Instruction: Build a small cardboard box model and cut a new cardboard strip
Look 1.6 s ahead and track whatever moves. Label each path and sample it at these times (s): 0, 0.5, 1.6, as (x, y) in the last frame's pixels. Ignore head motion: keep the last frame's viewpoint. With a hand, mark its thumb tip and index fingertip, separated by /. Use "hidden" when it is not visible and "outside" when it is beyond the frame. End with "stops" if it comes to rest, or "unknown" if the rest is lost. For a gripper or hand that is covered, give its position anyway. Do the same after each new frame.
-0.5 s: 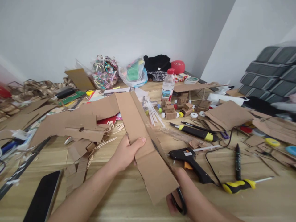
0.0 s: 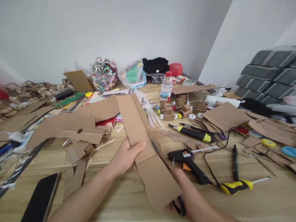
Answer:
long cardboard strip: (145, 149) (146, 151) (151, 159)
black scissors: (169, 173) (169, 170) (166, 163)
left hand: (151, 143)/(146, 143) (152, 143)/(146, 142) (155, 150)/(152, 151)
right hand: (160, 166)/(155, 190) (153, 174)/(147, 171) (159, 161)/(142, 167)

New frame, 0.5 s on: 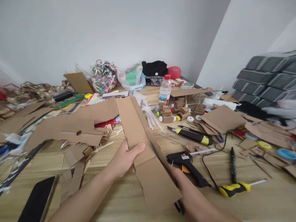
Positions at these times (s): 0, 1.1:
long cardboard strip: (144, 153) (149, 161)
black scissors: (167, 171) (164, 164)
left hand: (150, 145)/(145, 144) (154, 152)/(151, 153)
right hand: (152, 176)/(146, 173) (157, 163)/(141, 169)

